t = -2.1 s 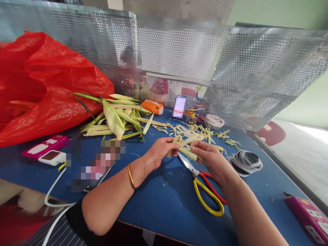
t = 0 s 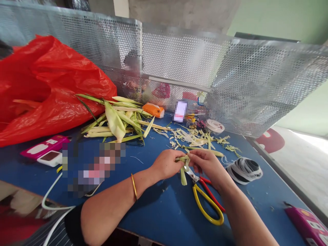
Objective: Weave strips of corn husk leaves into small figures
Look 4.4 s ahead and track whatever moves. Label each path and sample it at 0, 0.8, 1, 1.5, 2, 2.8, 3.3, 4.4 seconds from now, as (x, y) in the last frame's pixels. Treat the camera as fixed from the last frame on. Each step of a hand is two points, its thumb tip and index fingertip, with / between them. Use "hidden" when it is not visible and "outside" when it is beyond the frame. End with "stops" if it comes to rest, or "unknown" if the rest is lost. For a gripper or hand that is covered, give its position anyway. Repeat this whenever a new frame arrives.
crossed corn husk strip figure: (184, 161) (189, 171) (190, 170) (184, 158) (180, 155) (177, 149) (180, 152) (176, 146)
left hand: (183, 163)/(188, 166) (196, 172)/(188, 175) (197, 171)/(191, 176) (188, 157)/(185, 162) (184, 152)/(184, 155) (182, 145)/(181, 144) (187, 151)/(188, 149) (183, 147)/(182, 148)
right hand: (186, 153)/(188, 157) (196, 142)/(196, 152) (195, 145)/(194, 152) (194, 145)/(194, 152) (198, 146)/(198, 149) (168, 165)/(169, 174) (175, 159)/(172, 169) (193, 148)/(194, 154)

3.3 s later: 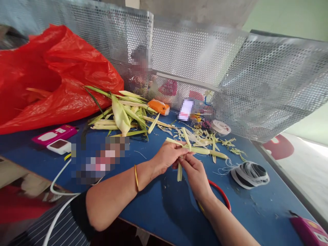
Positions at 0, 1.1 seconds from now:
crossed corn husk strip figure: (184, 150) (181, 144)
right hand: (179, 156)/(176, 166) (198, 148)/(199, 153)

